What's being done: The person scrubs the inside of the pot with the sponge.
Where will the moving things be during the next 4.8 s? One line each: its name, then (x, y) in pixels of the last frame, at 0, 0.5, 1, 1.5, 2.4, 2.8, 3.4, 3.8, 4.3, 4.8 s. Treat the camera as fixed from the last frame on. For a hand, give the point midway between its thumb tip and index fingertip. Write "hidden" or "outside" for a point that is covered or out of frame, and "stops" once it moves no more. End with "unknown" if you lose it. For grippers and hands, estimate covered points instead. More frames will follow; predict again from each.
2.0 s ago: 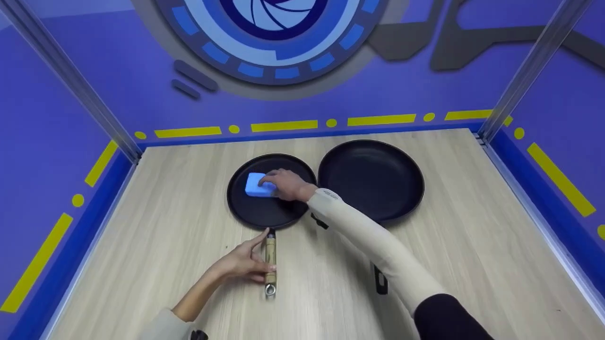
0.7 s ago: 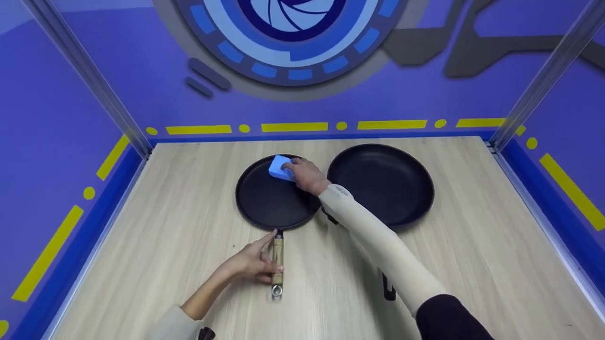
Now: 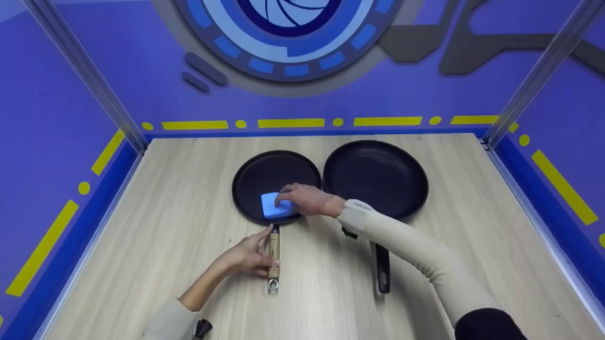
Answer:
blue sponge: (278, 205) (287, 168) (292, 187) (275, 204) (365, 168) (366, 169) (362, 173) (351, 180) (365, 157) (397, 158)
left hand: (279, 246) (279, 246) (280, 247) (280, 247) (283, 238) (353, 240) (391, 251) stops
right hand: (289, 209) (295, 177) (300, 195) (283, 213) (365, 169) (368, 175) (364, 180) (354, 187) (368, 163) (402, 165)

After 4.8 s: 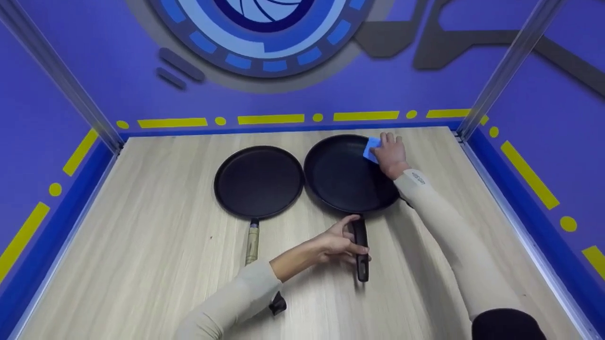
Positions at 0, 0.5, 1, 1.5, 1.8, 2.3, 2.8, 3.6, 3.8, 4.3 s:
blue sponge: (375, 151) (396, 191) (391, 198) (378, 202) (354, 199) (326, 168) (350, 147) (373, 181) (366, 191) (330, 182)
right hand: (380, 158) (400, 193) (388, 206) (369, 207) (349, 202) (328, 175) (354, 152) (375, 183) (368, 193) (332, 189)

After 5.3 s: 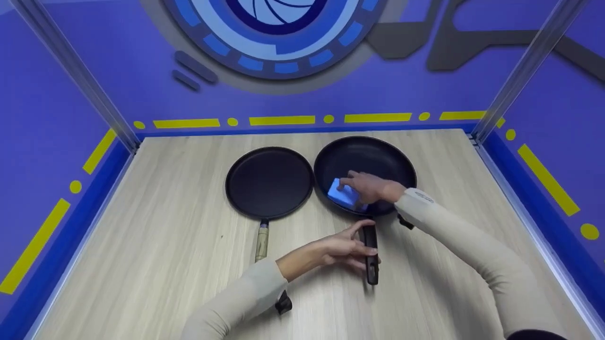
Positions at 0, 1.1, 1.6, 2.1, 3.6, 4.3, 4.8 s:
blue sponge: (346, 195) (352, 172) (352, 195) (357, 159) (367, 185) (375, 167) (378, 185)
right hand: (349, 203) (354, 180) (357, 202) (361, 166) (372, 193) (379, 174) (376, 191)

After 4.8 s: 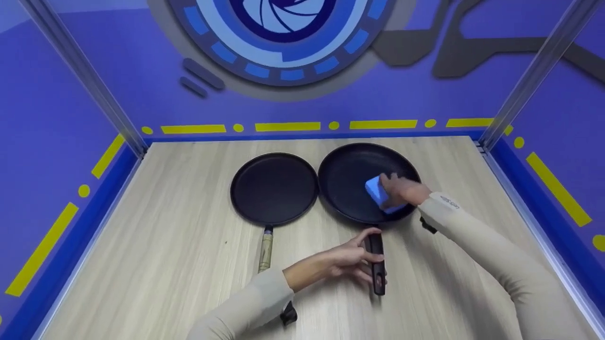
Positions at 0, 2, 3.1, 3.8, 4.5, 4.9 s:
blue sponge: (383, 193) (403, 206) (336, 178) (343, 172) (397, 177) (431, 178)
right hand: (381, 198) (405, 207) (333, 175) (343, 172) (400, 176) (434, 178)

